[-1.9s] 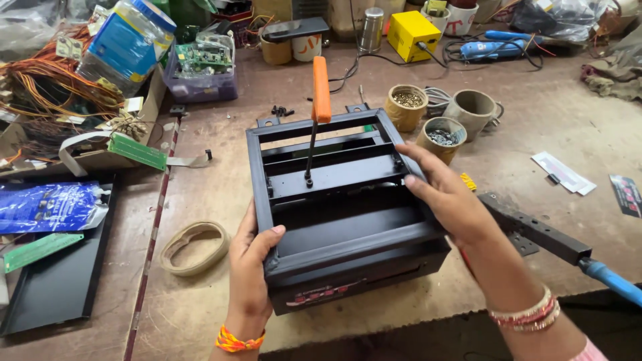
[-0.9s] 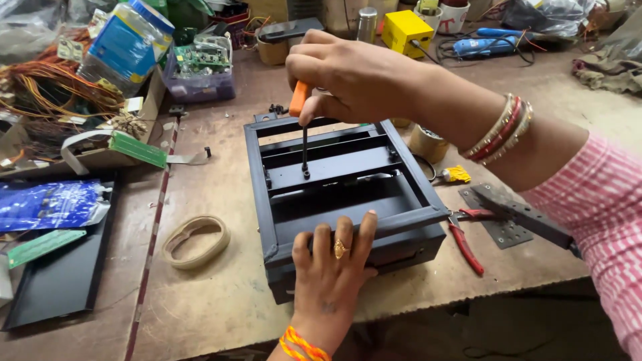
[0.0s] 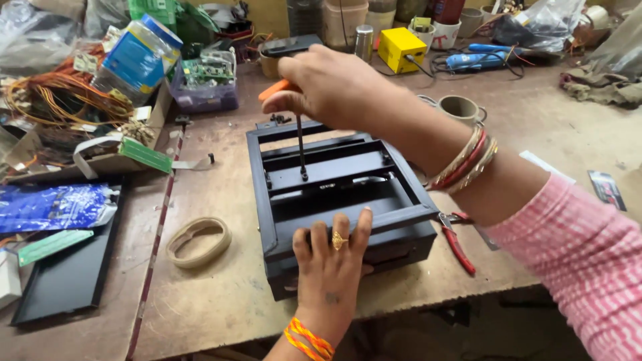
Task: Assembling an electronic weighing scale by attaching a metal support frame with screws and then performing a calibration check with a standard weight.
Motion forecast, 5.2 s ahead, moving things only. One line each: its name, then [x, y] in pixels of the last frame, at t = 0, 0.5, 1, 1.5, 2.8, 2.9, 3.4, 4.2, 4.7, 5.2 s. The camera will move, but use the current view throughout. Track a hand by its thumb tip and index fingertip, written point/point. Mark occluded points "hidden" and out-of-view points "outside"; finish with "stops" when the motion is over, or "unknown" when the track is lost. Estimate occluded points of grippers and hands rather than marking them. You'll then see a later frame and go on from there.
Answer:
orange T-handle hex key: [297, 108] [305, 111] [310, 77] [317, 106] [308, 114] [304, 114] [311, 150] [312, 128] [325, 112] [325, 113]
black weighing scale with metal frame: [340, 204] [344, 201] [347, 198] [344, 199] [340, 203] [340, 203] [345, 196] [350, 202] [351, 198] [347, 189]
left hand: [366, 266]/[366, 211] [291, 227]/[260, 175] [289, 230]/[262, 174] [286, 229]/[259, 174] [295, 180]/[275, 143] [310, 158]/[300, 135] [314, 166]/[305, 147] [277, 194]/[297, 167] [396, 244]/[356, 241] [401, 227]/[356, 235]
right hand: [267, 103]/[295, 85] [309, 85]/[297, 92] [325, 62]/[291, 69] [331, 83]/[299, 93] [274, 97]/[270, 80] [284, 101]/[261, 87] [314, 122]/[293, 124] [298, 113]/[311, 106] [347, 132]/[307, 121] [355, 119]/[304, 117]

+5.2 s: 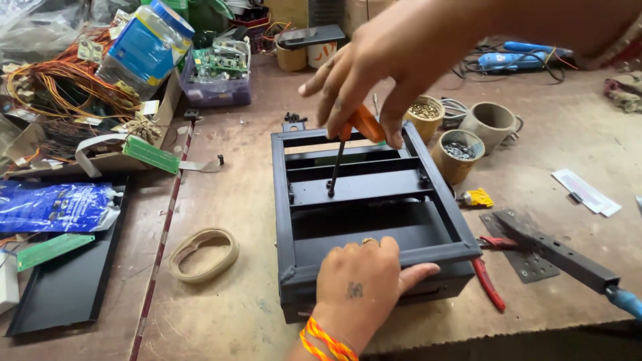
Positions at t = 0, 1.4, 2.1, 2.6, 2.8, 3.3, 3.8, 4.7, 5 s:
orange T-handle hex key: [350, 128] [336, 136] [332, 145] [337, 142] [333, 136] [326, 139] [335, 141] [353, 109] [343, 114]
black weighing scale with metal frame: [372, 217] [377, 222] [378, 232] [379, 236] [375, 228] [370, 225] [379, 234] [365, 215] [365, 217]
left hand: [435, 270]/[381, 274] [443, 272]/[384, 278] [449, 277]/[387, 282] [450, 274]/[387, 278] [449, 266]/[387, 272] [447, 262]/[390, 267] [448, 264]/[389, 264] [440, 265]/[387, 271] [439, 265]/[386, 271]
right hand: [391, 145]/[329, 139] [341, 157]/[339, 124] [290, 145]/[327, 116] [306, 150]/[336, 119] [308, 143]/[336, 125] [291, 139]/[334, 106] [305, 142]/[328, 109] [366, 109]/[348, 105] [354, 114]/[338, 112]

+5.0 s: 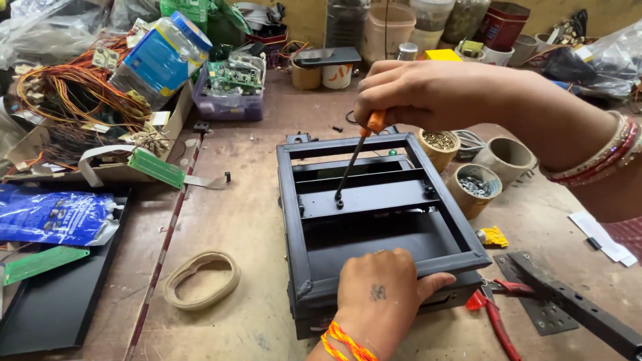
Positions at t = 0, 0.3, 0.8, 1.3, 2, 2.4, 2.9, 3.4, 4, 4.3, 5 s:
orange T-handle hex key: [369, 128] [369, 132] [357, 143] [356, 150] [355, 150] [364, 120] [379, 139] [354, 152] [351, 148] [358, 147] [361, 145]
black weighing scale with metal frame: [379, 231] [381, 229] [381, 227] [381, 229] [389, 244] [388, 239] [385, 232] [383, 228] [378, 225] [385, 230] [392, 240]
left hand: [453, 282]/[399, 286] [455, 281]/[400, 285] [453, 278]/[399, 279] [452, 280]/[396, 283] [462, 289]/[401, 290] [461, 291]/[400, 291] [458, 288]/[397, 292] [455, 282]/[395, 286] [452, 278]/[394, 284] [457, 283]/[396, 286] [465, 289]/[402, 286]
right hand: [379, 128]/[365, 126] [382, 127]/[366, 133] [358, 156]/[354, 138] [323, 138]/[360, 131] [345, 153]/[349, 140] [375, 117]/[351, 138] [403, 133]/[361, 155] [388, 128]/[343, 153] [341, 143]/[363, 126] [344, 136]/[363, 129] [356, 142]/[368, 136]

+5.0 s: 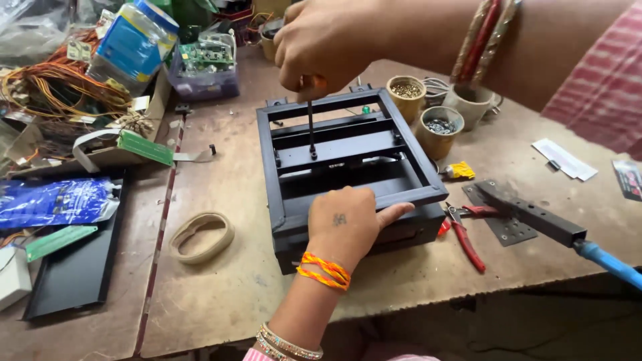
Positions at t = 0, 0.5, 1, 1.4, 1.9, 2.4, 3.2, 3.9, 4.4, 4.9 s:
orange T-handle hex key: [310, 94] [307, 91] [315, 92] [318, 91] [309, 103] [299, 110] [307, 97] [281, 47] [407, 105] hidden
black weighing scale with metal frame: [349, 178] [347, 176] [342, 178] [341, 178] [343, 177] [338, 175] [344, 162] [342, 179] [343, 183] [344, 184]
left hand: [411, 209]/[361, 218] [406, 212]/[358, 222] [405, 216]/[355, 226] [405, 215]/[355, 226] [406, 215]/[356, 225] [401, 212]/[353, 222] [401, 212]/[350, 221] [400, 211]/[350, 219] [283, 193]/[249, 162] [285, 198]/[262, 163]
right hand: [304, 92]/[314, 84] [316, 81]/[315, 84] [325, 94]/[306, 100] [332, 90]/[310, 102] [326, 82]/[300, 110] [308, 94]/[302, 93] [318, 96]/[316, 86] [309, 26]/[281, 28] [390, 111]/[384, 105] [396, 134]/[389, 128]

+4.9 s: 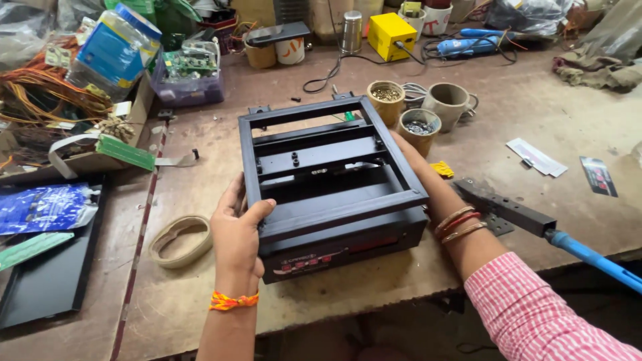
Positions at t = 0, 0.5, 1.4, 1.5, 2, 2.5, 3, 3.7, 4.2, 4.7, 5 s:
left hand: [271, 202]/[248, 169] [202, 190]/[237, 166] [197, 188]/[237, 159] [197, 189]/[235, 160] [208, 188]/[236, 161] [242, 190]/[243, 165] [246, 216]/[241, 188] [290, 252]/[243, 227] [329, 248]/[238, 237] [332, 250]/[234, 241] [330, 260]/[243, 237]
right hand: [381, 137]/[374, 131] [466, 117]/[426, 105] [454, 121]/[422, 94] [476, 116]/[438, 91] [446, 132]/[417, 104] [426, 170]/[396, 156] [420, 206]/[406, 186] [411, 201]/[396, 183] [402, 208]/[395, 188] stops

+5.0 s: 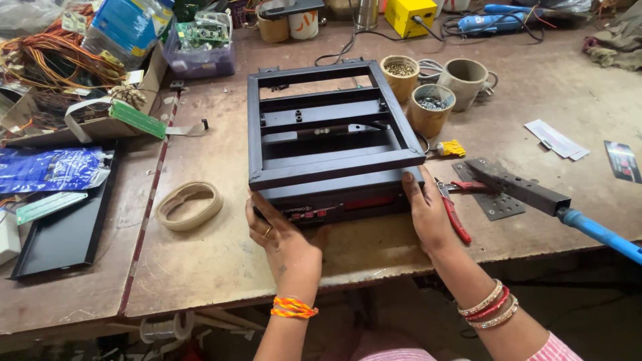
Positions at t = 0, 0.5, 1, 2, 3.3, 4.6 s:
left hand: [332, 225]/[247, 194] [334, 217]/[253, 191] [334, 224]/[262, 192] [323, 215]/[267, 196] [327, 221]/[252, 192] [297, 213]/[254, 194]
right hand: [408, 175]/[403, 158] [409, 177]/[404, 161] [410, 177]/[406, 159] [410, 178]/[406, 160] [414, 180]/[405, 169] [402, 191]/[402, 177]

